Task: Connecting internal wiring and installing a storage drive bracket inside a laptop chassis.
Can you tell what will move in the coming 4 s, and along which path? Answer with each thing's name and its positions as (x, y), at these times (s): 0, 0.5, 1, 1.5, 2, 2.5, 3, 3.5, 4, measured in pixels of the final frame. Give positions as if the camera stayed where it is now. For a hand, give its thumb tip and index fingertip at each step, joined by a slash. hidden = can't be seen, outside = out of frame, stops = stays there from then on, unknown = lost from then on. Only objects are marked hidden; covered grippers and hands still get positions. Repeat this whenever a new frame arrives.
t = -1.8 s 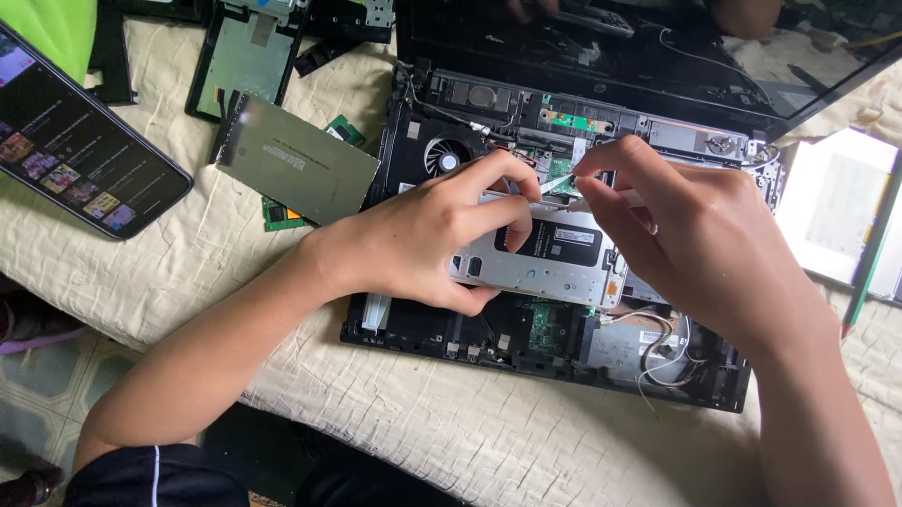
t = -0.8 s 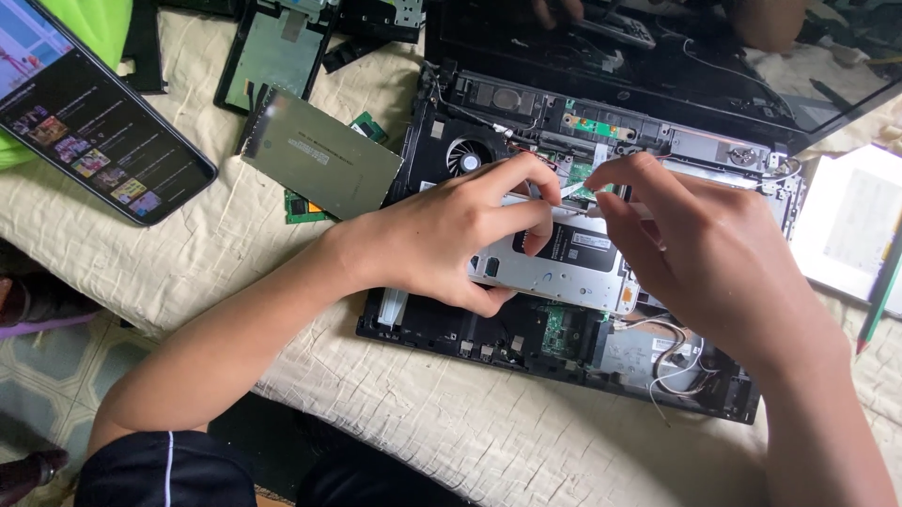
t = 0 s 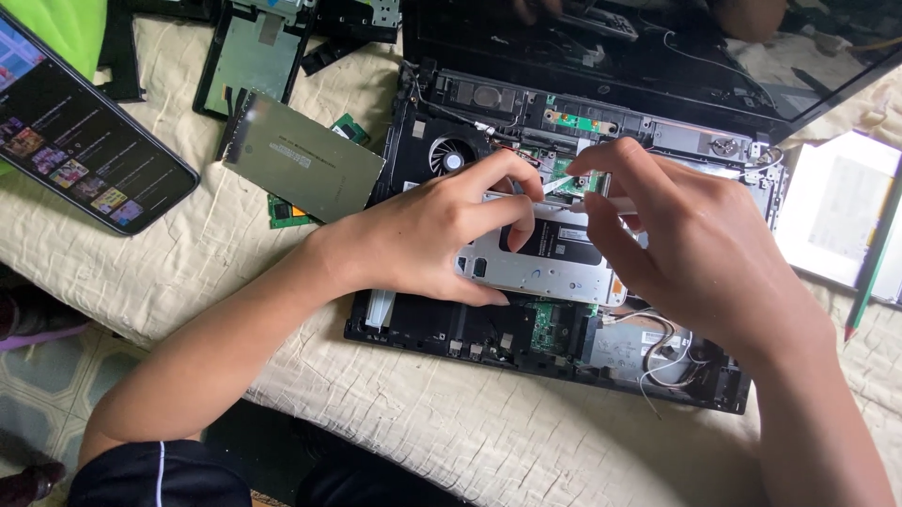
right hand: (590, 206)/(581, 177) (592, 204)/(586, 183) (588, 189)/(576, 179) (573, 203)/(583, 183) (577, 213)/(576, 198) (590, 206)/(586, 200) (588, 215)/(582, 192) (593, 211)/(577, 191) (589, 220)/(584, 192)

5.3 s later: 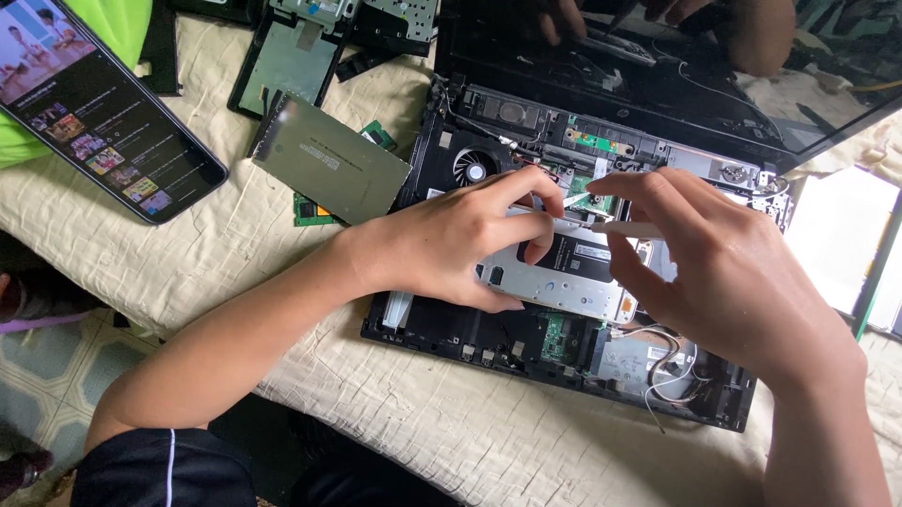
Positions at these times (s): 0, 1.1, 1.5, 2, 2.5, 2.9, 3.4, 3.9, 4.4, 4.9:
small white screwdriver: (637, 230) (641, 228) (634, 229) (645, 229) (668, 207) (615, 229) (591, 225) (582, 224) (581, 224) hidden
right hand: (610, 248)/(601, 196) (602, 233)/(605, 206) (611, 241)/(598, 198) (619, 241)/(610, 197) (632, 222)/(645, 234) (599, 239)/(594, 231) (603, 227)/(587, 209) (588, 214)/(594, 213) (599, 214)/(590, 207) (599, 212)/(591, 211)

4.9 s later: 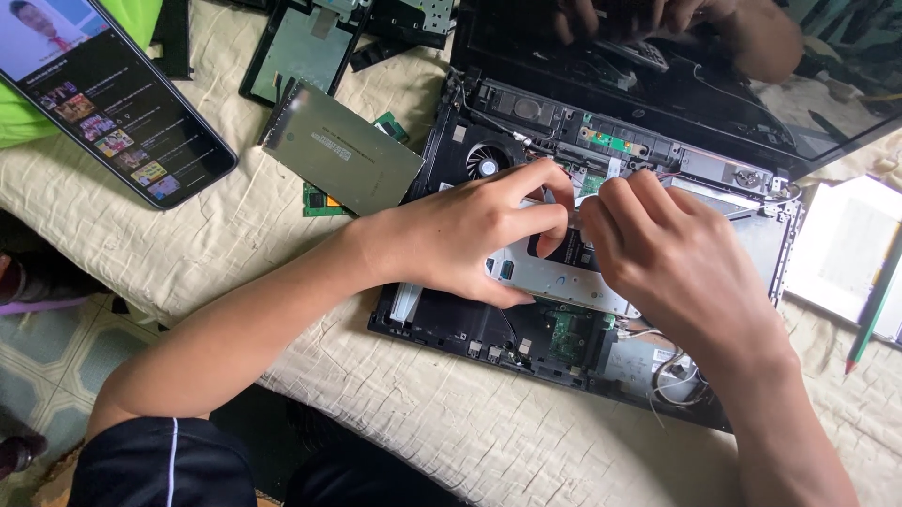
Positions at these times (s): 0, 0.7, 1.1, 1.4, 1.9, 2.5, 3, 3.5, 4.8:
small white screwdriver: hidden hidden (762, 186) (781, 167) (780, 167) (785, 203) (691, 213) (623, 193) (615, 201)
left hand: (526, 303)/(535, 252) (528, 304)/(533, 249) (528, 302)/(532, 250) (527, 301)/(532, 252) (528, 299)/(535, 252) (531, 300)/(552, 245) (549, 298)/(564, 211) (522, 316)/(566, 207) (517, 309)/(549, 200)
right hand: (612, 214)/(605, 212) (610, 213)/(614, 218) (773, 172)/(752, 175) (779, 171)/(773, 167) (765, 164)/(770, 167) (739, 200)/(738, 200) (627, 225)/(669, 219) (574, 198)/(608, 193) (585, 184)/(566, 135)

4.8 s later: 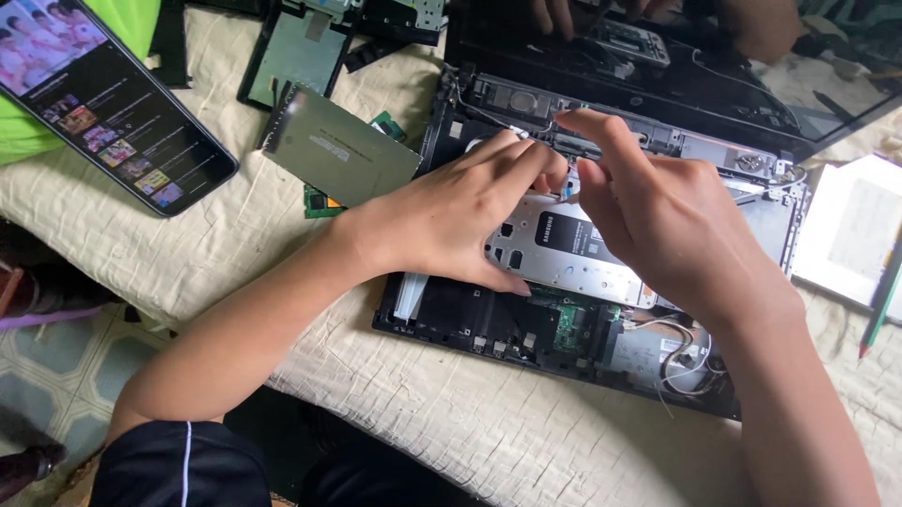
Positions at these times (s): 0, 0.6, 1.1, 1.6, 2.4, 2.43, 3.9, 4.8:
right hand: (584, 175)/(563, 127) (579, 181)/(555, 122) (583, 180)/(559, 116) (579, 195)/(557, 116) (582, 202)/(566, 130) (581, 201)/(567, 132) (571, 191)/(569, 152) (580, 200)/(561, 169)

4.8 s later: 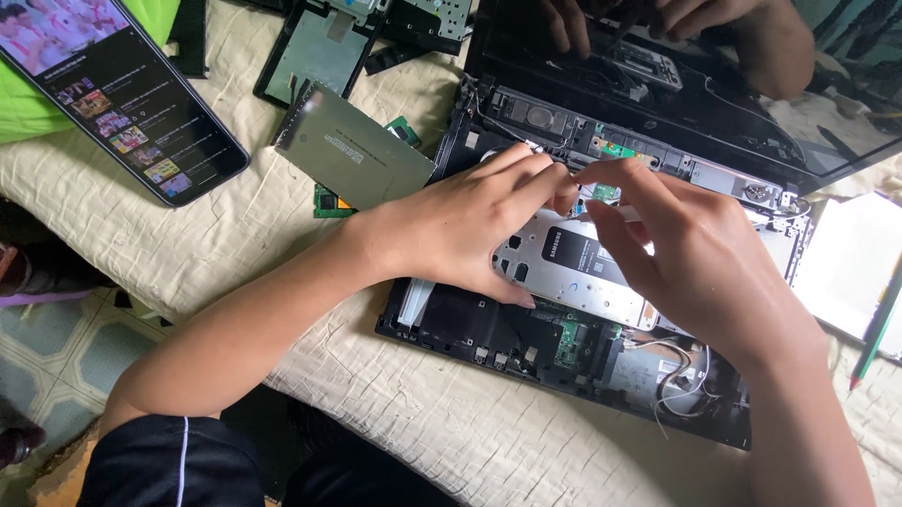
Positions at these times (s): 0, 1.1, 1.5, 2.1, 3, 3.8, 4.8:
small white screwdriver: (627, 213) (633, 215) (759, 192) (829, 171) (581, 199) (572, 202) (568, 207)
left hand: (531, 312)/(564, 209) (532, 311)/(554, 227) (530, 309)/(557, 229) (532, 301)/(552, 223) (512, 313)/(533, 198) (516, 290)/(528, 203) (518, 284)/(529, 208)
right hand: (592, 219)/(576, 186) (597, 220)/(586, 191) (717, 179)/(717, 147) (786, 158)/(786, 148) (559, 216)/(566, 203) (553, 215)/(544, 194) (555, 214)/(545, 202)

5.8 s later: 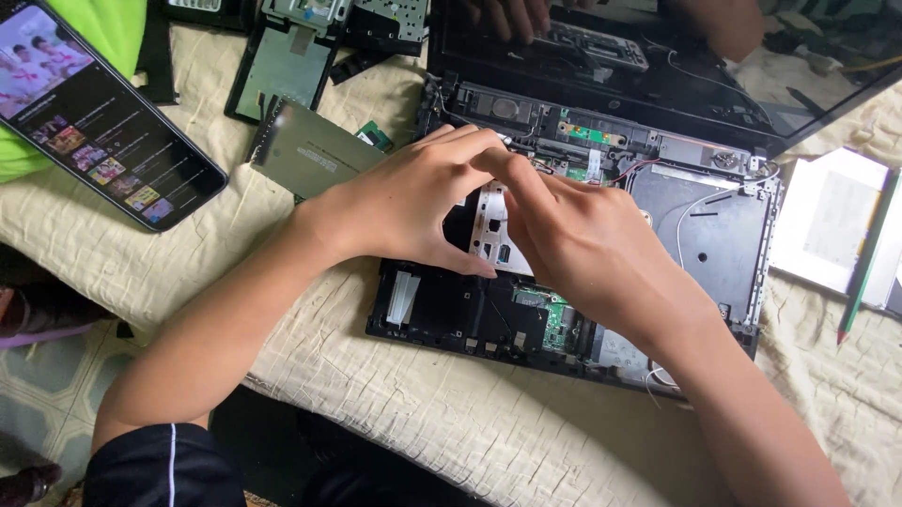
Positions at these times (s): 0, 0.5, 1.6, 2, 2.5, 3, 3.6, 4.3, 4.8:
right hand: (525, 203)/(488, 164) (495, 215)/(501, 173) (516, 216)/(500, 170) (503, 211)/(514, 179) (510, 201)/(509, 168) (512, 202)/(518, 188) (554, 222)/(516, 184) (532, 201)/(520, 175) (532, 205)/(523, 179)

